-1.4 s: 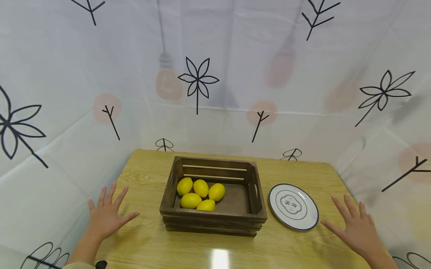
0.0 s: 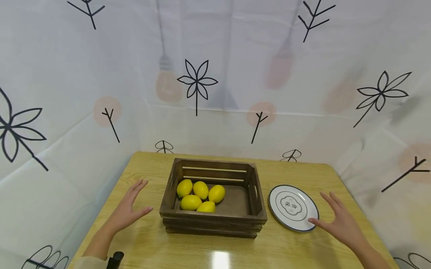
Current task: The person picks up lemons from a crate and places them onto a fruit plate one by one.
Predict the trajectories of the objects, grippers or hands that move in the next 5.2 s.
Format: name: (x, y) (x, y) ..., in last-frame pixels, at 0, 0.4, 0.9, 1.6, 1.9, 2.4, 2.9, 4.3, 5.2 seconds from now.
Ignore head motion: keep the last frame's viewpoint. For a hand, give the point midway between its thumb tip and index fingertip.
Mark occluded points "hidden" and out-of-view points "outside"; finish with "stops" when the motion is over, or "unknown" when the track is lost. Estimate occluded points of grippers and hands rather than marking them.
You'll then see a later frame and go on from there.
left hand: (155, 195) (164, 195) (171, 195) stops
right hand: (322, 207) (317, 205) (308, 201) (294, 194) (289, 191) (283, 186) (276, 184) (256, 172) (239, 166)

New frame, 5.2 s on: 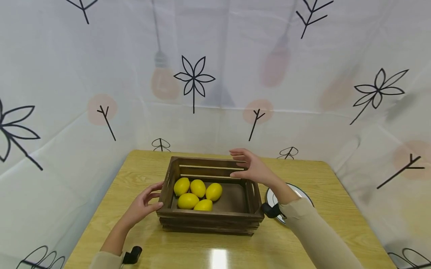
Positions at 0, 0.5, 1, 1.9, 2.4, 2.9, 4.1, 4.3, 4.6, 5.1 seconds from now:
yellow lemon: (214, 191) (214, 191) (214, 191) (214, 191) (213, 190) (214, 192) (200, 180) (200, 176) (200, 171) (204, 164)
right hand: (236, 163) (225, 162) (217, 165) (215, 186) (218, 192) (218, 195) (205, 180) (205, 176) (206, 171) (210, 164)

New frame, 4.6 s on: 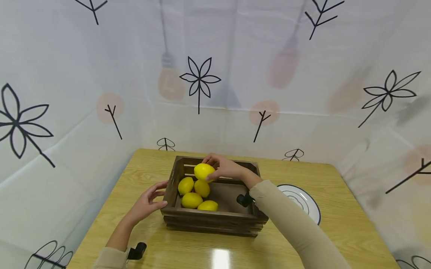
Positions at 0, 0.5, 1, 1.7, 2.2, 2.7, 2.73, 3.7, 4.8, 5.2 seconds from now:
yellow lemon: (205, 173) (208, 165) (218, 162) (232, 164) (242, 164) (252, 169) (253, 170) (269, 174) (283, 174) (288, 176)
right hand: (211, 173) (215, 165) (224, 161) (238, 163) (248, 164) (257, 169) (258, 169) (274, 173) (290, 174) (294, 175)

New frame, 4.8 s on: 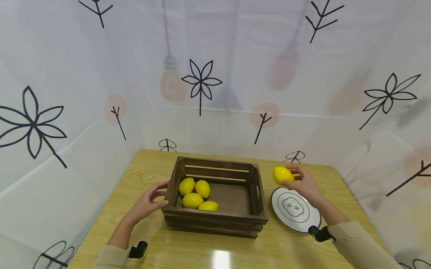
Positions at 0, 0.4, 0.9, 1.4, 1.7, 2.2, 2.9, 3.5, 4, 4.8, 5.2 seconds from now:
yellow lemon: (284, 176) (288, 179) (292, 183) (292, 187) (291, 190) (287, 195) (285, 195) stops
right hand: (290, 176) (294, 177) (298, 180) (299, 184) (298, 188) (294, 193) (294, 193) (300, 188) (301, 181) (292, 171) (288, 168)

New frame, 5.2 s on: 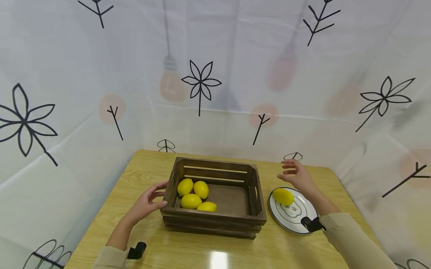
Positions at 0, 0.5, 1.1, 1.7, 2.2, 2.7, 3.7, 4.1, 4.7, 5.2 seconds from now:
right hand: (286, 169) (279, 164) (268, 159) (265, 155) (257, 152) (249, 153) (236, 154) (227, 158) (217, 171) (213, 182)

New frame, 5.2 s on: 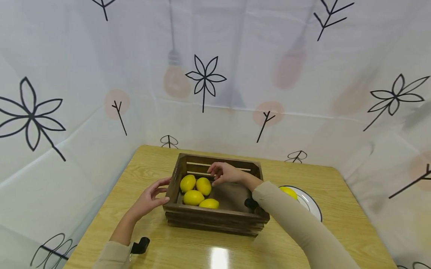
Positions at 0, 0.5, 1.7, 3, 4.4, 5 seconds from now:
yellow lemon: (209, 204) (209, 204) (208, 203) (204, 187) (226, 155) (241, 154)
right hand: (216, 180) (216, 193) (215, 205) (212, 185) (234, 155) (250, 155)

